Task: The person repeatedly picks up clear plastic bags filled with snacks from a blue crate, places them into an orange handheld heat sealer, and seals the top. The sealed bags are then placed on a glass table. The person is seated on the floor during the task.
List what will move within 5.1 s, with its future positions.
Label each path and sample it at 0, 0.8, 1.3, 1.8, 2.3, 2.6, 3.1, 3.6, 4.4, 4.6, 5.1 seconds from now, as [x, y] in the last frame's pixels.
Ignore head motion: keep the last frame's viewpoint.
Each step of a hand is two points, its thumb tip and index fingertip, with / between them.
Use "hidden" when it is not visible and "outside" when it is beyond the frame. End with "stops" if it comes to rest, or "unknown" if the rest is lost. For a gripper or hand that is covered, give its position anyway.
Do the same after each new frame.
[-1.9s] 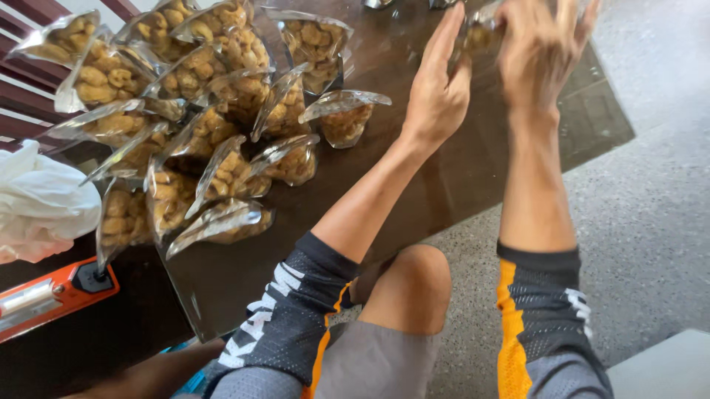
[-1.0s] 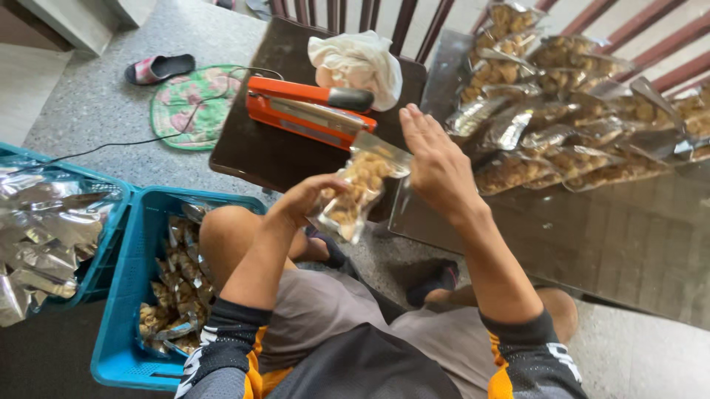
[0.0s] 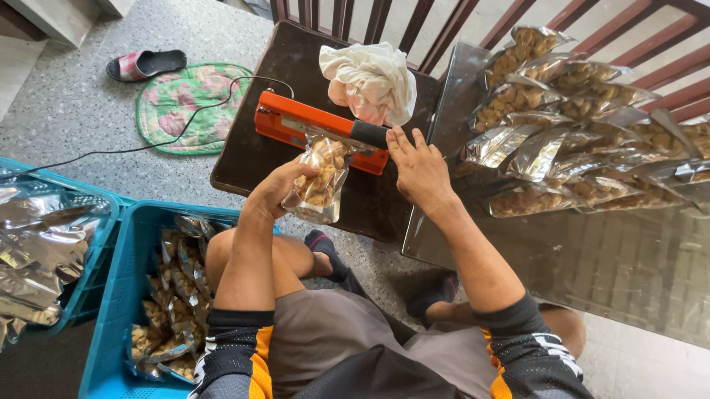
clear foil-backed snack bag: [322, 175] [325, 176] [323, 175] [343, 182] [466, 181] [464, 134] [493, 119] stops
clear foil-backed snack bag: hidden hidden hidden hidden hidden hidden hidden [664, 153] [492, 265] [394, 220] [335, 168]
orange heat sealer: [322, 133] [325, 132] [323, 132] [336, 134] [349, 131] [349, 131] [349, 131] [349, 131] [349, 131] [349, 131] [339, 134]
left hand: [315, 170]/[328, 156] [317, 169]/[330, 155] [315, 169]/[329, 155] [323, 169]/[335, 174] [432, 193]/[418, 158] [435, 147]/[416, 116] [422, 147]/[416, 108] [519, 248]/[518, 245] [474, 280]/[485, 243] [377, 229]/[387, 201] [321, 162]/[336, 161]
right hand: [406, 164]/[392, 131] [405, 162]/[394, 132] [404, 163]/[393, 132] [405, 168]/[399, 129] [563, 225]/[567, 192] [649, 243]/[658, 220] [709, 180]/outside [700, 160]/[697, 156] [547, 238]/[542, 215] [469, 187]/[467, 154] [418, 151]/[404, 113]

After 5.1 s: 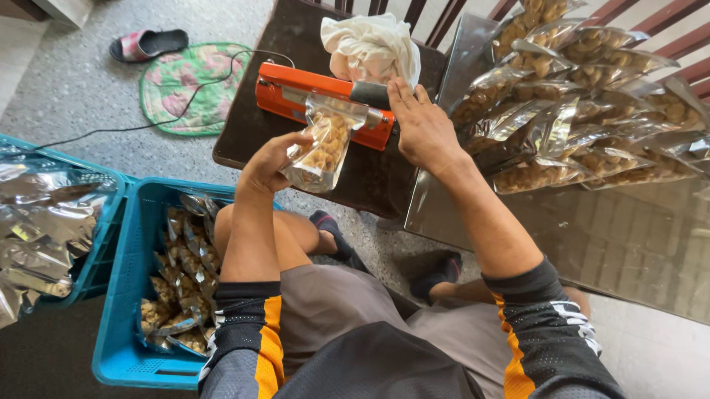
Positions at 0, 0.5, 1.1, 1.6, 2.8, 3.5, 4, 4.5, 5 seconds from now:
clear foil-backed snack bag: [324, 144] [315, 142] [318, 138] [318, 137] [451, 216] [555, 197] [566, 198] stops
clear foil-backed snack bag: hidden hidden hidden hidden hidden hidden hidden [700, 148] [573, 302]
orange heat sealer: [325, 106] [323, 95] [326, 90] [324, 88] [326, 98] stops
left hand: [308, 138]/[325, 137] [301, 129]/[317, 129] [306, 128]/[322, 121] [304, 127]/[319, 120] [439, 239]/[444, 195] [477, 219]/[461, 218] [612, 232]/[613, 206] [597, 223]/[601, 205] [543, 329]/[571, 274]
right hand: [410, 124]/[394, 83] [409, 129]/[393, 90] [409, 118]/[396, 87] [411, 117]/[396, 85] [496, 191]/[496, 167] [564, 198]/[572, 184] [709, 169]/outside outside [628, 308]/[613, 282]

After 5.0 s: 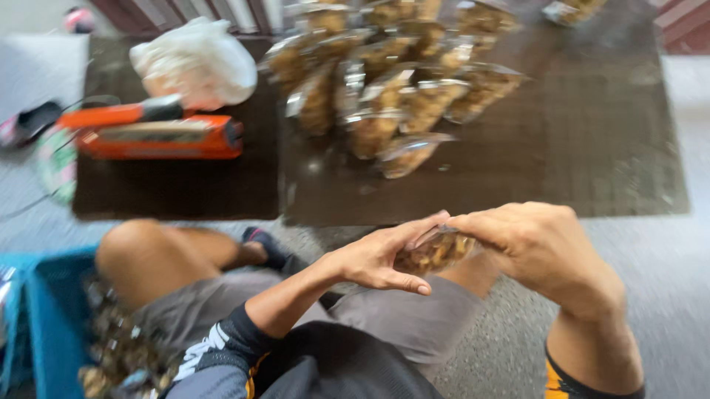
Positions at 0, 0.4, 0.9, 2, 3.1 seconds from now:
clear foil-backed snack bag: [436, 249] [265, 232] [196, 178] [187, 182] [207, 195]
orange heat sealer: [155, 131] [155, 131] [164, 145] [162, 136] [155, 142]
left hand: [424, 286]/[439, 218] [250, 241]/[267, 207] [171, 175]/[200, 171] [157, 173]/[189, 168] [191, 200]/[216, 185]
right hand: [481, 236]/[452, 216] [259, 175]/[233, 143] [257, 130]/[217, 97] [261, 128]/[229, 102] [259, 131]/[217, 98]

